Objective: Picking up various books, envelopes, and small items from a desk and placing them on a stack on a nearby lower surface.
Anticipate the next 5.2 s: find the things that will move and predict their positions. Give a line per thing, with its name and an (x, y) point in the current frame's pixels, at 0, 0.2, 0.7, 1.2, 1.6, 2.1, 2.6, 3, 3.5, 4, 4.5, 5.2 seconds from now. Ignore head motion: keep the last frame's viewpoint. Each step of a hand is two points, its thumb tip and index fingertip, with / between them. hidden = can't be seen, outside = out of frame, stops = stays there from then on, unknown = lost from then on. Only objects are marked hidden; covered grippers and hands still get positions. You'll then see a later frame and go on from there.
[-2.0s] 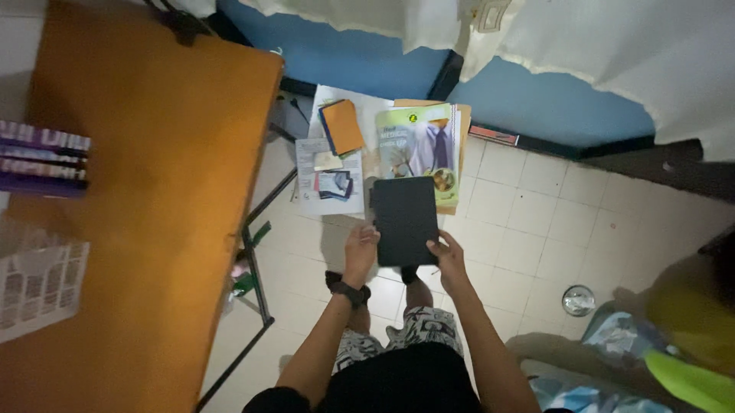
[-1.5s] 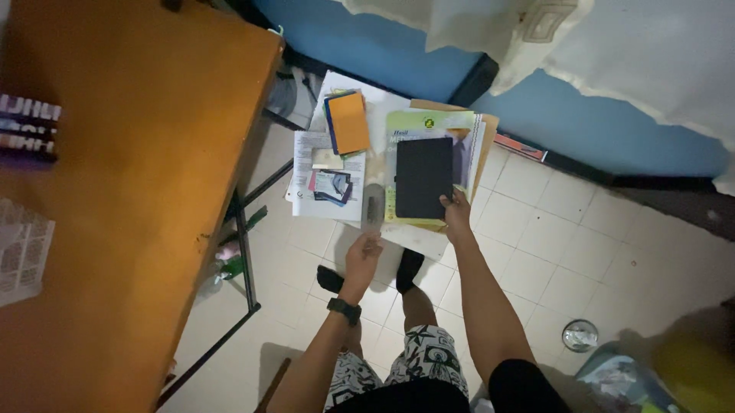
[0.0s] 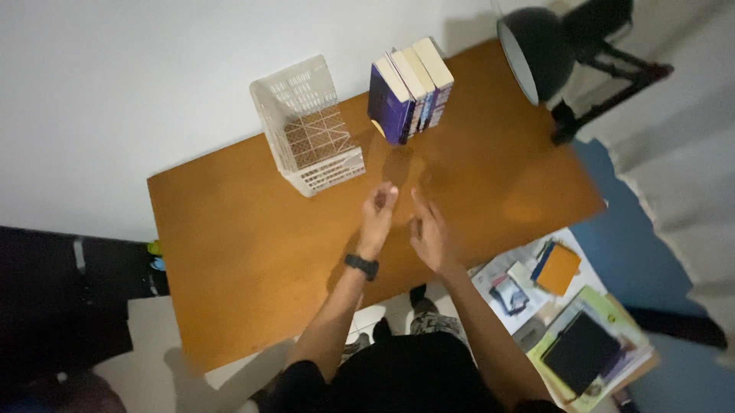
purple paperback book: (389, 101) (389, 101) (394, 107) (380, 116) (372, 122) (440, 206) (490, 341) (550, 399) (582, 360) (588, 353) stops
left hand: (393, 191)/(392, 186) (397, 138)/(390, 139) (408, 97)/(384, 98) (393, 113)/(383, 108) (382, 119)/(379, 115) (415, 183)/(404, 168) (493, 324)/(471, 336) (537, 401)/(524, 384) outside/(557, 405) (528, 389)/(526, 372) (426, 287)/(425, 275) (407, 126)/(402, 128)
right hand: (414, 221)/(414, 191) (415, 169)/(419, 135) (409, 132)/(414, 104) (391, 133)/(404, 107) (389, 127)/(393, 113) (454, 196)/(462, 197) (525, 373)/(524, 367) outside (604, 399)/(604, 389) (564, 396)/(569, 392) (454, 305)/(454, 294) (425, 159)/(423, 148)

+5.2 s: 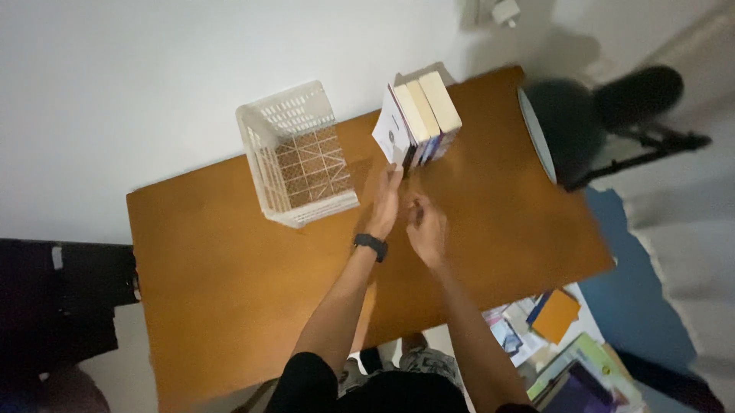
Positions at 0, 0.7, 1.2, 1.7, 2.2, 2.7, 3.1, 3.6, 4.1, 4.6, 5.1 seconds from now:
white manual booklet: (392, 130) (390, 140) (389, 142) (395, 183) (450, 311) outside outside (549, 394) (566, 395) stops
left hand: (398, 170)/(394, 165) (392, 152)/(395, 147) (405, 149)/(393, 149) (383, 184)/(394, 182) (418, 308)/(419, 319) outside/(474, 411) outside outside outside/(490, 411) (371, 334)/(372, 317) (391, 209)/(380, 197)
right hand: (414, 207)/(413, 194) (409, 171)/(411, 165) (404, 169)/(411, 166) (410, 207)/(414, 207) (490, 339)/(499, 340) outside outside outside outside (396, 354)/(401, 344) (411, 247)/(405, 229)

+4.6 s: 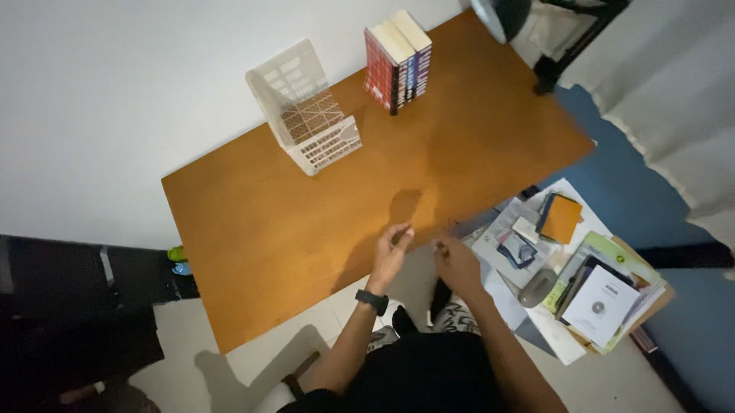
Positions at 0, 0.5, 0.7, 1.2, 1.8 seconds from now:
red patterned booklet: (378, 72) (378, 72) (378, 72) (391, 92) (391, 103)
left hand: (411, 232)/(409, 224) (409, 125)/(397, 124) (407, 77)/(394, 81) (400, 71)/(392, 78) (397, 95)/(397, 95)
right hand: (436, 250)/(439, 244) (432, 164)/(424, 150) (426, 117)/(425, 108) (418, 108)/(423, 100) (415, 106)/(421, 108)

